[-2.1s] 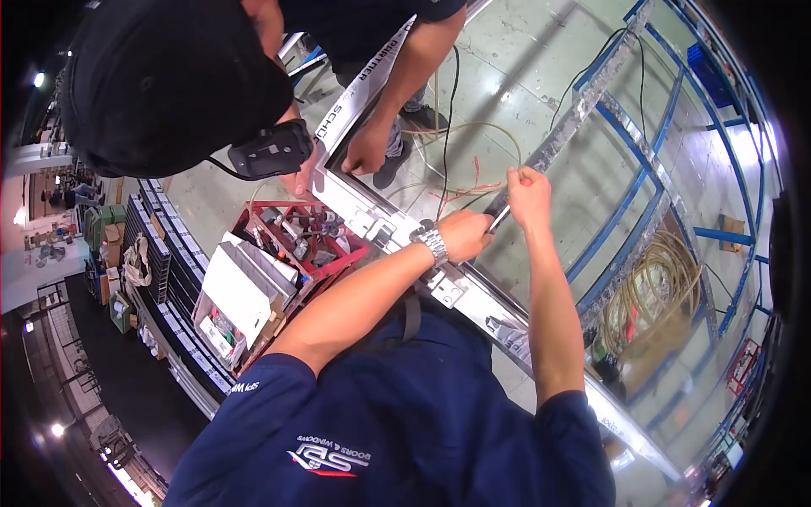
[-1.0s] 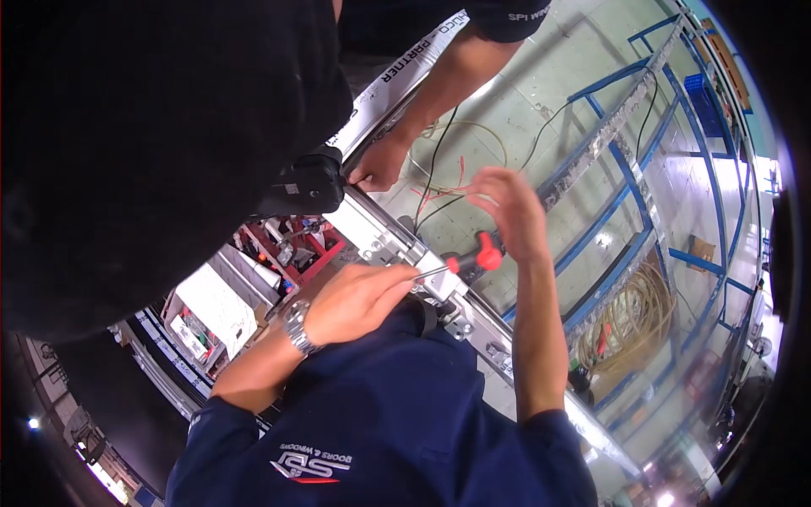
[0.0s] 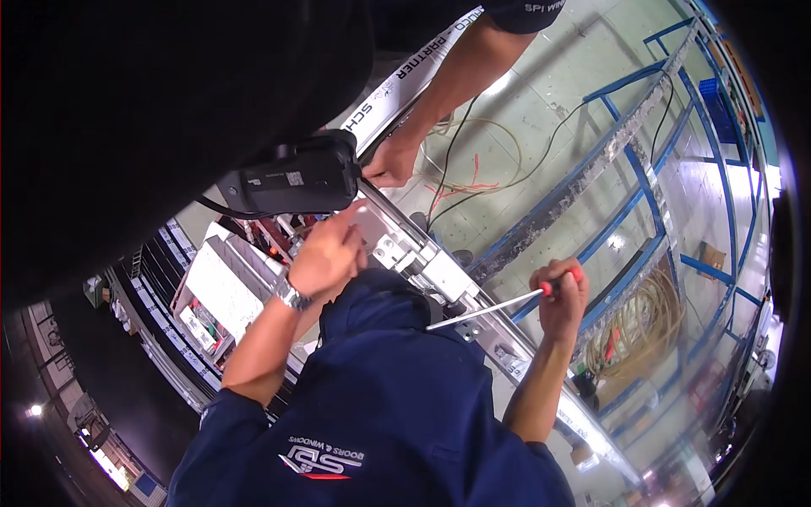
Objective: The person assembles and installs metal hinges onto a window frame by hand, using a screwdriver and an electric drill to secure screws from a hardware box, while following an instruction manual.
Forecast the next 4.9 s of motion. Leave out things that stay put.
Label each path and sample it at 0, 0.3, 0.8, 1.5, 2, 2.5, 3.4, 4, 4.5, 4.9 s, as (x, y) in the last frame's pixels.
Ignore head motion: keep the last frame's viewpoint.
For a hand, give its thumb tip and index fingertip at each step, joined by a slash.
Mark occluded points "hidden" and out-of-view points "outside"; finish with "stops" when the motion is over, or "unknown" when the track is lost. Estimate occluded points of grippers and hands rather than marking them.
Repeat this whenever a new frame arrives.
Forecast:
red and black T-handle hex screwdriver: (542, 290) (546, 297) (526, 222) (479, 176) (472, 172) (465, 164) (466, 177) (471, 177) (477, 183) (474, 177)
left hand: (359, 235)/(374, 207) (368, 218)/(359, 183) (447, 229)/(455, 216) (436, 212)/(430, 212) (434, 212)/(425, 210) (433, 210)/(424, 208) (431, 207)/(435, 200) (436, 210)/(434, 201) (433, 227)/(400, 213) (439, 205)/(435, 202)
right hand: (560, 274)/(549, 274) (569, 282)/(557, 284) (541, 210)/(541, 215) (490, 160)/(492, 151) (472, 147)/(478, 159) (470, 141)/(473, 147) (465, 141)/(465, 128) (479, 136)/(480, 129) (486, 147)/(486, 141) (478, 145)/(479, 135)

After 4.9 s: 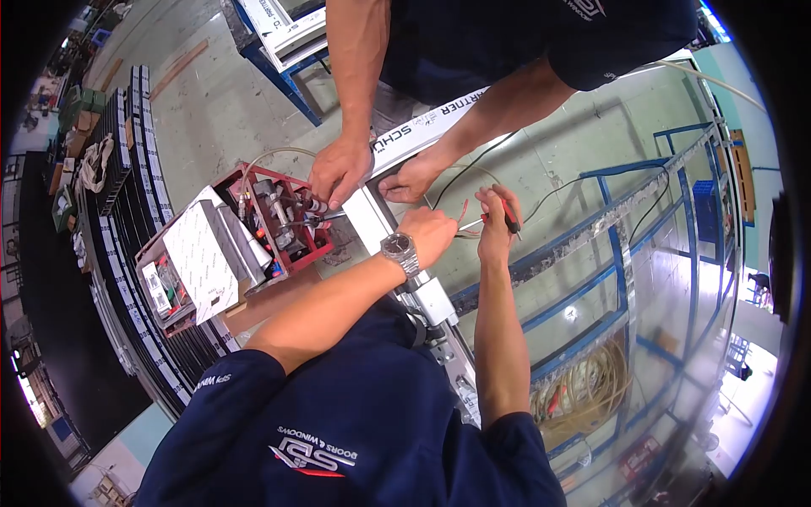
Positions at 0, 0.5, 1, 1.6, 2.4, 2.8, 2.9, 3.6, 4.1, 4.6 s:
left hand: (445, 236)/(441, 233) (437, 240)/(438, 238) (428, 249)/(401, 235) (441, 240)/(439, 239) (439, 238)/(431, 236) (440, 240)/(432, 238) (440, 241)/(434, 238) (439, 239)/(430, 238) (434, 236)/(433, 234) (439, 235)/(438, 235)
right hand: (494, 194)/(495, 186) (506, 194)/(499, 190) (501, 195)/(493, 204) (494, 193)/(490, 204) (497, 195)/(494, 191) stops

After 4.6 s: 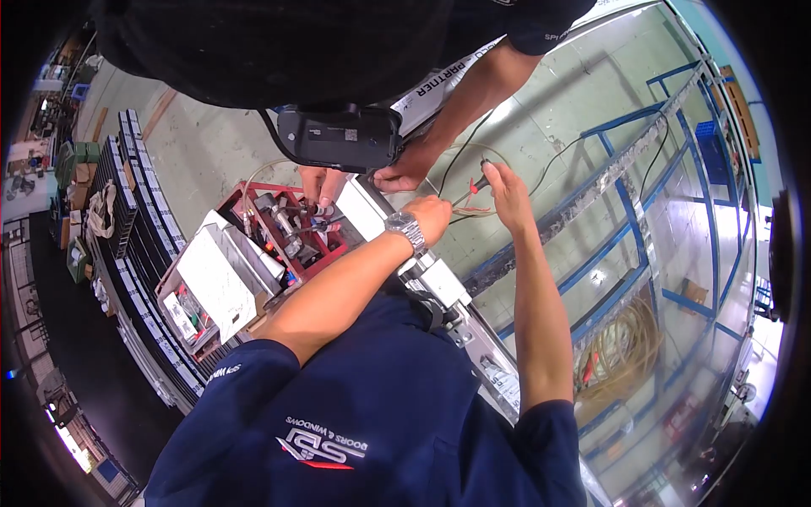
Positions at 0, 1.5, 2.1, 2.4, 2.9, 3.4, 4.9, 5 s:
red and black T-handle hex screwdriver: (473, 190) (376, 263) (385, 276) (372, 270) (336, 271) (360, 272) (484, 433) (520, 432)
left hand: (438, 217)/(438, 216) (358, 281)/(359, 273) (365, 283)/(370, 272) (358, 279)/(366, 266) (348, 283)/(362, 265) (359, 269)/(367, 263) (421, 364)/(426, 349) (430, 288)/(439, 273)
right hand: (486, 167)/(486, 169) (375, 189)/(369, 175) (401, 219)/(405, 221) (396, 213)/(402, 220) (412, 233)/(411, 234) (458, 330)/(479, 307) (467, 431)/(476, 422) (511, 428)/(524, 415)

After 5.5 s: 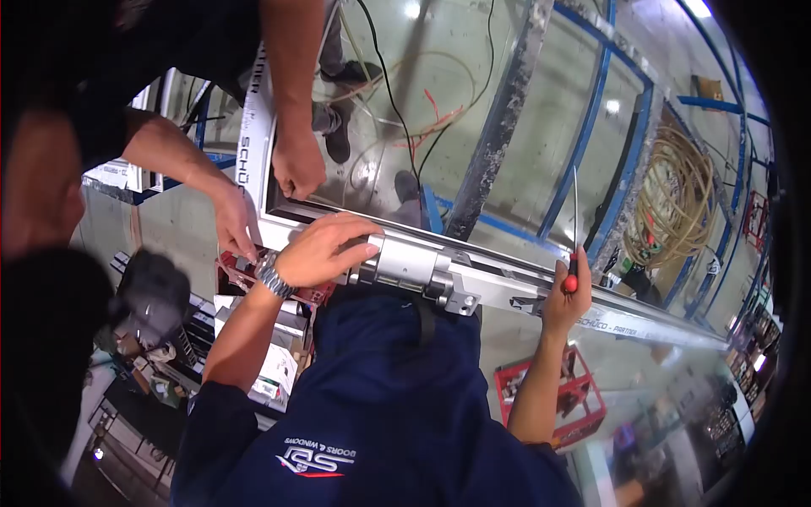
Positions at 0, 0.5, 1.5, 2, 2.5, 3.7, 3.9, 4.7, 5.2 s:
red and black T-handle hex screwdriver: (574, 257) (563, 255) (488, 284) (487, 275) (446, 249) (500, 305) (496, 296) (479, 291) (486, 256)
silver metal hinge: (407, 265) (407, 265) (405, 263) (407, 259) (407, 250) (398, 276) (404, 265) (407, 265) (411, 239)
left hand: (373, 249)/(375, 233) (377, 257)/(380, 230) (347, 239)/(333, 235) (398, 252)/(381, 229) (390, 245)/(376, 238) (335, 288)/(334, 259) (323, 271)/(337, 259) (355, 272)/(356, 239) (370, 247)/(367, 219)
right hand: (560, 267)/(579, 250) (551, 261)/(568, 249) (469, 307)/(475, 285) (467, 300)/(473, 275) (452, 268)/(453, 247) (446, 330)/(465, 311) (464, 307)/(466, 299) (441, 302)/(470, 273) (449, 279)/(468, 249)

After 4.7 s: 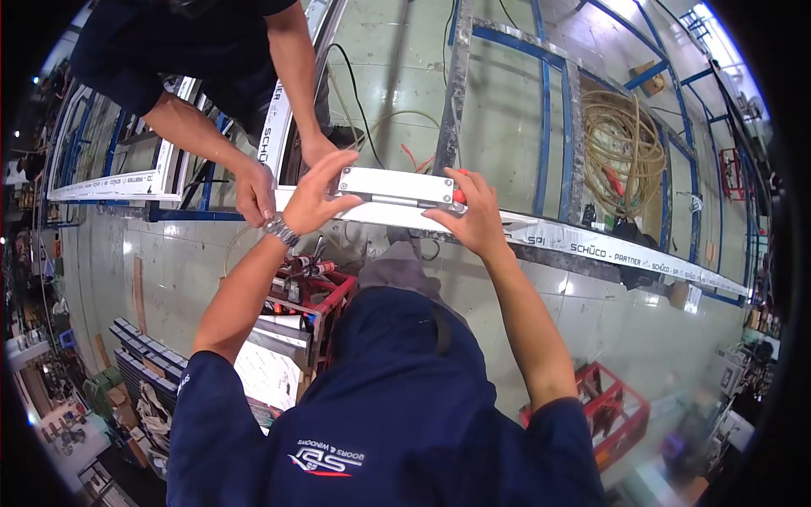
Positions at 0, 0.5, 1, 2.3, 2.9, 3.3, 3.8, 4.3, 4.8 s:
red and black T-handle hex screwdriver: (459, 191) (458, 171) (455, 170) (454, 173) (459, 206) (454, 222) (471, 224) (471, 212) (474, 217)
silver metal hinge: (397, 189) (397, 178) (399, 172) (394, 181) (395, 187) (395, 194) stops
left hand: (355, 186)/(354, 162) (365, 179)/(361, 164) (369, 170)/(363, 157) (365, 188)/(360, 163) (352, 207)/(354, 189) (349, 216)/(355, 207) (348, 221)/(356, 214) (347, 220)/(351, 192) (338, 220)/(348, 191)
right hand: (431, 212)/(446, 177) (433, 194)/(443, 175) (434, 188)/(443, 168) (437, 199)/(442, 169) (444, 226)/(435, 206) (444, 238)/(434, 222) (444, 245)/(450, 217) (449, 237)/(456, 209) (452, 236)/(454, 213)

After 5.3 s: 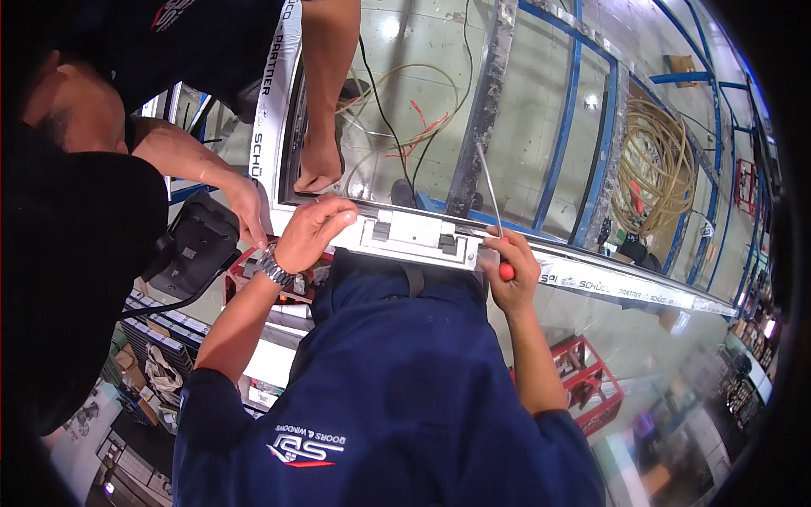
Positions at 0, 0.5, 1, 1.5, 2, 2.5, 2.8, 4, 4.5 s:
red and black T-handle hex screwdriver: (503, 251) (483, 222) (486, 252) (497, 266) (495, 261) (484, 228) (479, 210) (485, 290) (491, 269)
silver metal hinge: (416, 236) (415, 210) (415, 236) (414, 239) (414, 244) (412, 234) (420, 207) (412, 239) (415, 237)
left hand: (352, 216)/(353, 213) (381, 218)/(377, 192) (374, 257)/(371, 228) (360, 270)/(369, 263) (354, 255)/(362, 235) (377, 229)/(378, 203) (392, 194)/(384, 185) (360, 256)/(382, 254) (369, 260)/(366, 230)
right hand: (471, 265)/(486, 242) (458, 234)/(471, 204) (455, 276)/(465, 246) (463, 284)/(479, 266) (475, 273)/(480, 257) (451, 256)/(469, 222) (455, 222)/(463, 200) (453, 290)/(462, 281) (460, 283)/(471, 266)

